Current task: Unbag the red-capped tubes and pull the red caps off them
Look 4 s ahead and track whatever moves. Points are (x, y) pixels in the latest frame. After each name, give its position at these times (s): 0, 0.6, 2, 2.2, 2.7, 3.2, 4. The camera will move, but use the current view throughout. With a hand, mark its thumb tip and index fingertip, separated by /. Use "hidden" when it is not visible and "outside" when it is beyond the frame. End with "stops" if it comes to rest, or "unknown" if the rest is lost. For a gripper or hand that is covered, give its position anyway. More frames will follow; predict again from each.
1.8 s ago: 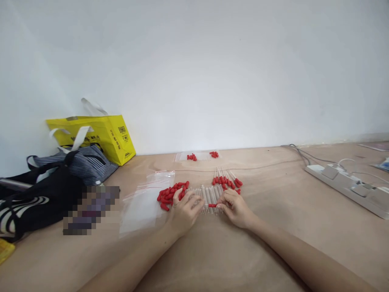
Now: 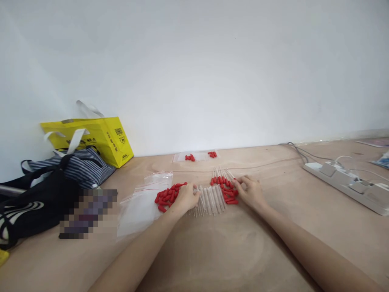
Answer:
red rubber cap: hidden (237, 184) (210, 218) (210, 219) (222, 203) (229, 182) hidden
clear glass tube: (230, 174) (231, 176) (202, 218) (203, 219) (194, 205) (194, 193) hidden
left hand: (199, 192)/(199, 190) (192, 205)/(194, 206) (201, 216)/(201, 219) (200, 217)/(201, 220) (189, 204)/(192, 206) (193, 192)/(193, 187) (195, 193)/(196, 190)
right hand: (235, 182)/(236, 186) (236, 179)/(239, 184) (216, 221)/(218, 223) (217, 222)/(219, 225) (226, 206)/(225, 208) (230, 182)/(231, 185) (216, 178)/(223, 182)

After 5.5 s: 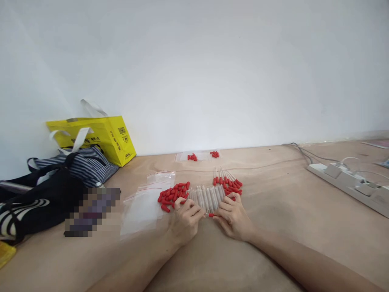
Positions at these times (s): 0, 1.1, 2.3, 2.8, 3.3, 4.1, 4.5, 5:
red rubber cap: (211, 216) (244, 195) hidden hidden hidden hidden hidden hidden
clear glass tube: (204, 214) (192, 194) hidden hidden hidden hidden hidden hidden
red rubber cap: (239, 184) (239, 184) (238, 183) (242, 178) (214, 212) (225, 206) (243, 186) (243, 190)
clear glass tube: (232, 175) (232, 175) (232, 175) (236, 170) (206, 212) (190, 205) (191, 190) (194, 193)
left hand: (204, 212)/(205, 216) (193, 191)/(195, 183) (238, 208)/(235, 208) (229, 209)/(229, 205) (201, 212)/(207, 212) (186, 205)/(190, 208) (190, 193)/(191, 192) (196, 193)/(194, 188)
right hand: (215, 216)/(217, 220) (241, 198)/(245, 198) (235, 180)/(240, 186) (239, 175)/(240, 183) (214, 212)/(216, 214) (225, 207)/(224, 209) (241, 186)/(242, 189) (242, 189)/(249, 197)

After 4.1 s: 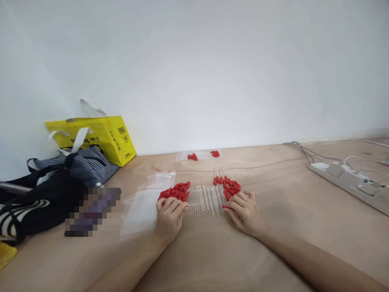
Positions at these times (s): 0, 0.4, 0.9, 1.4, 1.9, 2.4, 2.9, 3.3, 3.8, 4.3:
red rubber cap: (225, 206) (243, 186) (243, 190) hidden hidden hidden hidden hidden hidden hidden
clear glass tube: (190, 205) (191, 190) (194, 193) hidden hidden hidden hidden hidden hidden hidden
red rubber cap: hidden hidden hidden hidden (239, 181) (216, 205) (210, 210) (209, 213) (209, 215) (221, 206)
clear glass tube: hidden hidden hidden hidden (234, 172) (204, 201) (203, 210) (202, 212) (202, 214) (190, 200)
left hand: (186, 205)/(190, 208) (190, 193)/(191, 192) (195, 193)/(194, 188) (193, 199)/(195, 198) (192, 201)/(194, 202) (199, 205)/(197, 202) (200, 208)/(203, 210) (200, 211)/(200, 214) (200, 211)/(201, 214) (188, 200)/(190, 205)
right hand: (225, 207)/(224, 209) (241, 186)/(243, 189) (242, 188)/(249, 197) (237, 181)/(242, 187) (234, 176)/(239, 183) (217, 204)/(219, 209) (211, 210)/(210, 211) (211, 213)/(214, 216) (213, 214)/(218, 220) (222, 207)/(219, 206)

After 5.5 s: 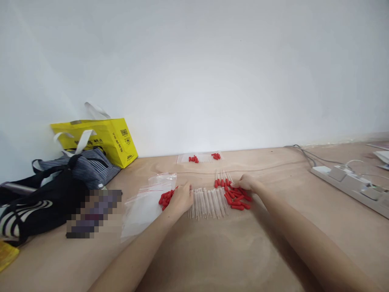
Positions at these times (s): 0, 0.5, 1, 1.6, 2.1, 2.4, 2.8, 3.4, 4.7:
red rubber cap: hidden (234, 185) (226, 195) (210, 212) (208, 214) (208, 215) (213, 214) hidden hidden
clear glass tube: hidden (231, 177) (221, 189) (202, 212) (202, 213) (202, 214) (197, 211) (201, 191) hidden
left hand: (190, 192)/(192, 192) (184, 201)/(184, 200) (185, 201)/(186, 201) (201, 210)/(206, 209) (199, 213)/(203, 214) (201, 213)/(203, 215) (194, 208)/(197, 212) (200, 189)/(199, 187) (198, 208)/(201, 200)

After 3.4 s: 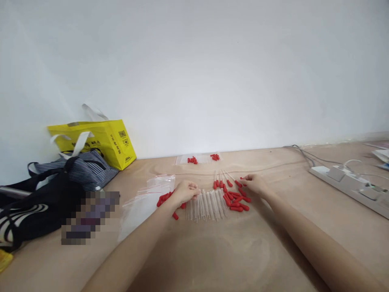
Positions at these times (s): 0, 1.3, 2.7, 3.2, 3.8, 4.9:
red rubber cap: (238, 184) (235, 183) (207, 218) (215, 212) (242, 184) hidden
clear glass tube: (231, 177) (229, 177) (200, 217) (197, 211) (209, 190) hidden
left hand: (199, 191)/(197, 189) (196, 210)/(200, 202) (199, 216)/(205, 219) (192, 209)/(196, 211) (210, 191)/(209, 184) (189, 210)/(191, 210)

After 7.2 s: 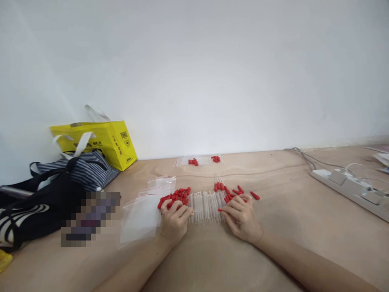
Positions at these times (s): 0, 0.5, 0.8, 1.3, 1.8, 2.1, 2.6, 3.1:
red rubber cap: (221, 210) (242, 183) (239, 187) hidden hidden hidden hidden hidden
clear glass tube: (193, 211) (201, 200) (204, 195) hidden hidden hidden hidden hidden
red rubber cap: hidden hidden hidden hidden (227, 187) (228, 185) (213, 215) (211, 216)
clear glass tube: hidden hidden hidden hidden (223, 179) (223, 178) (205, 214) (204, 216)
right hand: (223, 212)/(220, 214) (243, 184)/(245, 186) (241, 186)/(242, 189) (235, 183)/(236, 188) (223, 187)/(230, 192) (227, 184)/(231, 190) (220, 213)/(220, 220) (217, 217)/(215, 219)

